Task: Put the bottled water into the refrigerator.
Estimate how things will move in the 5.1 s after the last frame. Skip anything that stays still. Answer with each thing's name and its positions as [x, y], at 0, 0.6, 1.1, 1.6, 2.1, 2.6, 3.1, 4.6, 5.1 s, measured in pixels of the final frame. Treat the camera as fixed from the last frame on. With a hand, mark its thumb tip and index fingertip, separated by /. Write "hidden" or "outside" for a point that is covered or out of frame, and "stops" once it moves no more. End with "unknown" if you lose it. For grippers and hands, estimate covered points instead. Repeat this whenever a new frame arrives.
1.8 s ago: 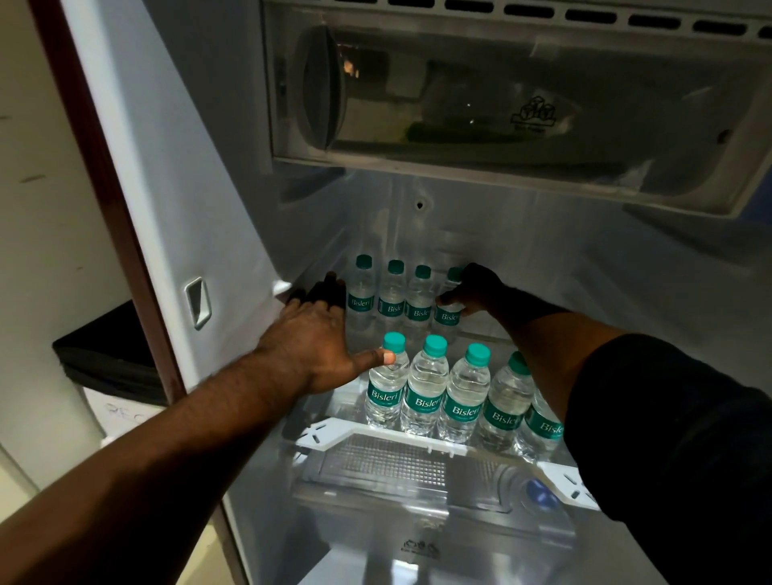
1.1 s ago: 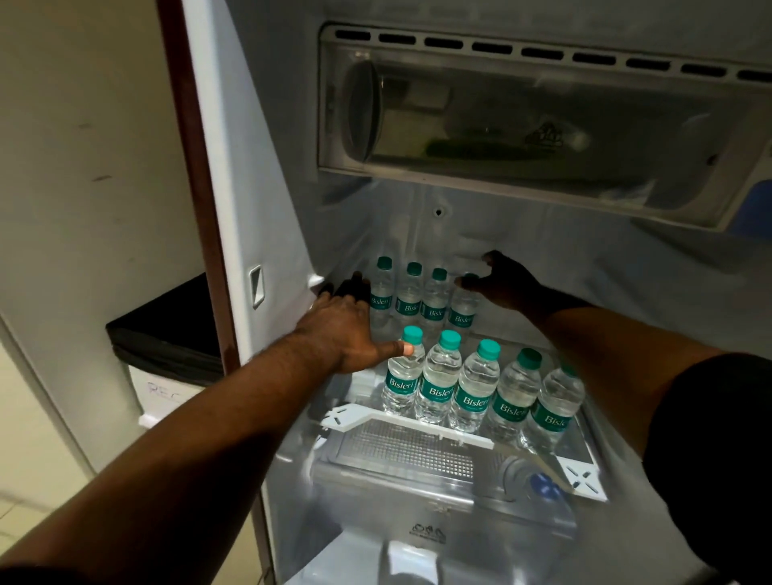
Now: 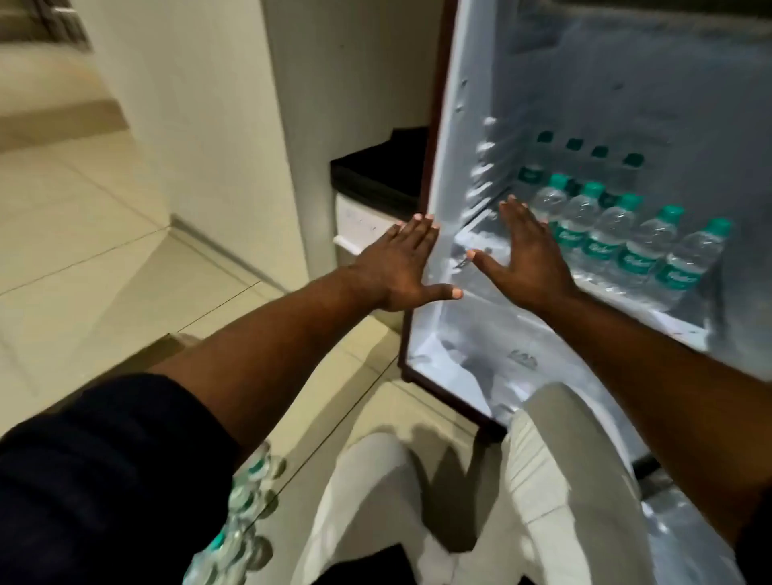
small water bottle with teal cap: hidden [224, 552] [224, 552] [220, 544] [230, 532] [288, 420] [383, 323] [636, 93] [684, 157]
left hand: [457, 295]/[431, 226] [331, 407]/[301, 349] [258, 491]/[233, 446] [210, 557]/[225, 516] [220, 537]/[229, 508] [287, 400]/[290, 384] [378, 304]/[387, 288] [545, 200]/[524, 155] [554, 197]/[526, 153]
right hand: [469, 255]/[502, 209] [349, 395]/[364, 344] [275, 485]/[277, 425] [255, 515]/[253, 458] [263, 486]/[262, 437] [316, 404]/[310, 365] [385, 339]/[383, 309] [630, 92]/[661, 77] [679, 158]/[706, 140]

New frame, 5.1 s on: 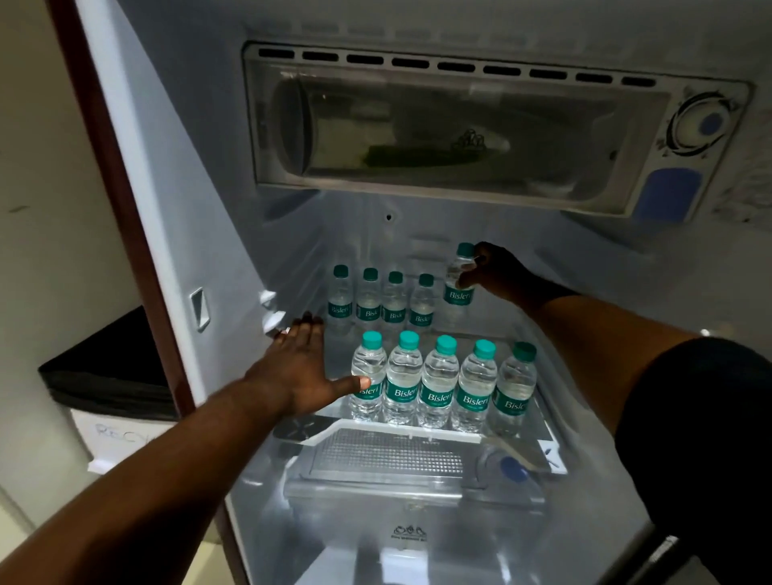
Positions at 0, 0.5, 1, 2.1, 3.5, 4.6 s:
small water bottle with teal cap: [460, 281] [451, 313] [446, 308] [453, 315] stops
left hand: [368, 377]/[319, 313] [369, 381]/[319, 314] [370, 384]/[319, 316] [375, 443]/[303, 351] outside outside
right hand: [457, 283]/[469, 264] [455, 317]/[457, 291] [457, 313]/[453, 288] [416, 300]/[435, 263] outside outside

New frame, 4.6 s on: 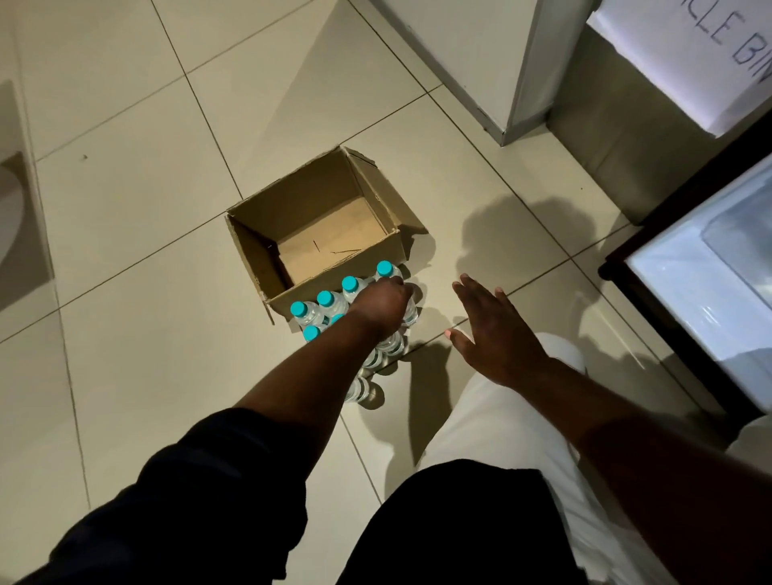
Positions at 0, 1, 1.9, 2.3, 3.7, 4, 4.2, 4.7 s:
small water bottle with teal cap: [405, 309] [570, 271] outside hidden hidden hidden hidden hidden
left hand: [391, 311]/[409, 291] [592, 251]/[564, 221] unknown
right hand: [449, 328]/[459, 280] [568, 289]/[600, 226] outside unknown

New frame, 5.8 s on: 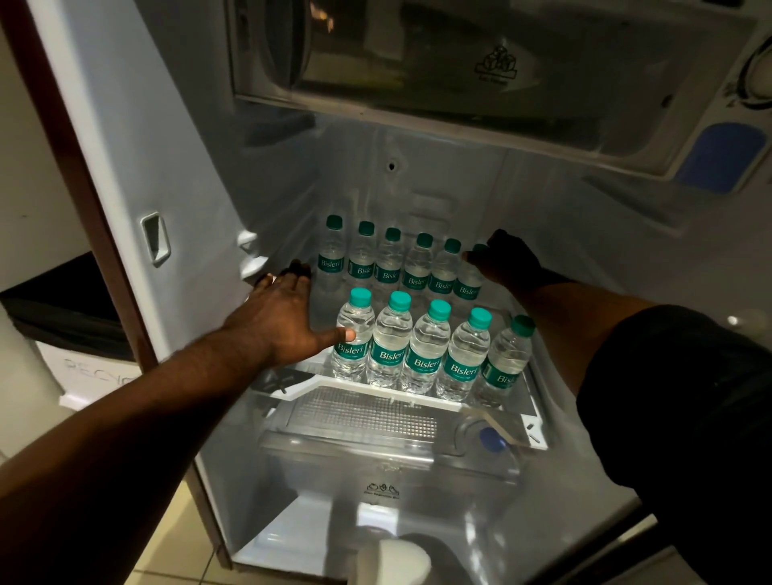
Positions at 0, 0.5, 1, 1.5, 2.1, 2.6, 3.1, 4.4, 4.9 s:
small water bottle with teal cap: hidden hidden hidden outside outside outside outside outside [338, 433]
left hand: [354, 331]/[309, 264] [363, 341]/[310, 271] [360, 448]/[272, 323] outside/[75, 580] outside outside outside outside/[171, 584] [318, 399]/[345, 322]
right hand: [464, 250]/[491, 244] [445, 239]/[481, 213] [392, 273]/[438, 221] outside/[248, 461] outside outside outside outside/[160, 578] [338, 442]/[335, 388]

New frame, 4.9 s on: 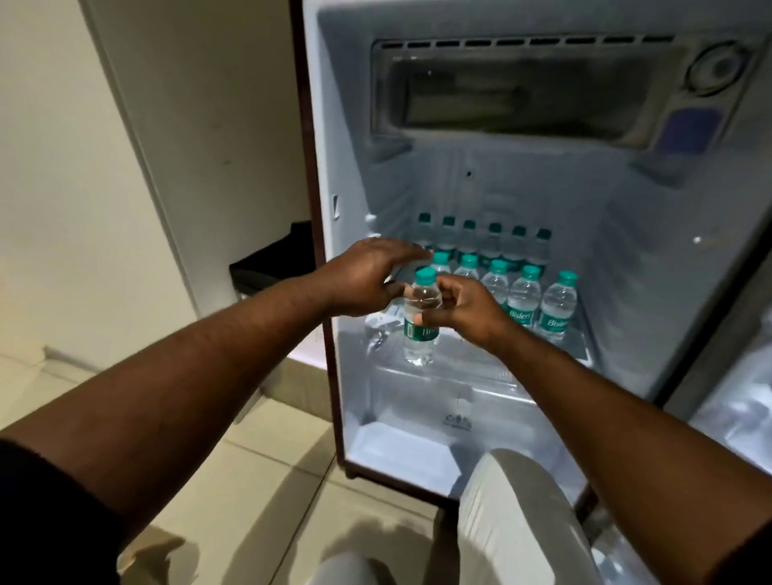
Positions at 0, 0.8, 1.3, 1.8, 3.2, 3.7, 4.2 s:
small water bottle with teal cap: [421, 316] [502, 191] [551, 219] [556, 240] hidden [553, 263] [553, 263]
left hand: [411, 285]/[426, 248] [429, 251]/[406, 213] [432, 245]/[402, 203] [434, 245]/[400, 209] [438, 249]/[404, 222] [431, 273]/[396, 222] [404, 352]/[369, 287]
right hand: [421, 319]/[420, 291] [492, 202]/[510, 185] [541, 222]/[566, 216] [548, 247]/[578, 236] unknown

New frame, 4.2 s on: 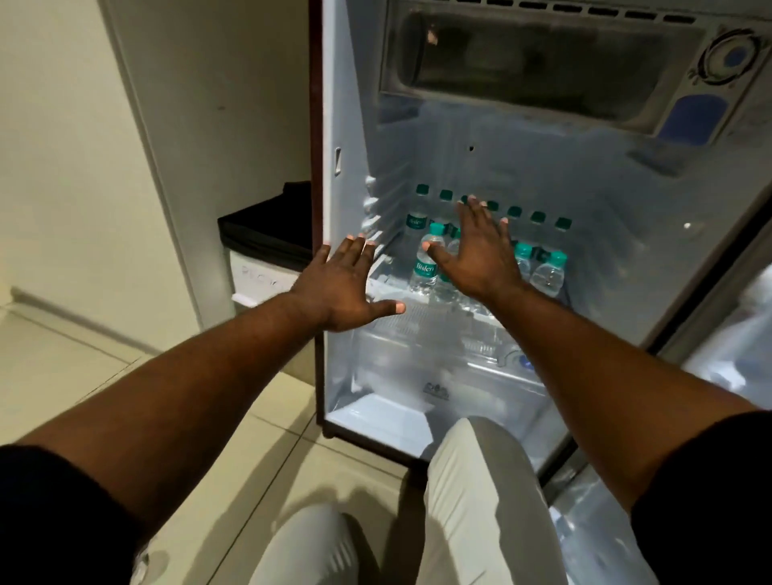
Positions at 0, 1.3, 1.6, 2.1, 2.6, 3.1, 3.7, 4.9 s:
small water bottle with teal cap: hidden outside outside outside outside [206, 474] [340, 331] [440, 172]
left hand: [400, 307]/[369, 242] outside/[103, 540] outside outside outside [196, 445]/[212, 422] [337, 297]/[349, 281] [423, 238]/[402, 177]
right hand: [424, 243]/[459, 203] outside/[175, 502] outside outside outside/[125, 567] [237, 463]/[231, 408] [334, 330]/[341, 303] [433, 166]/[454, 152]

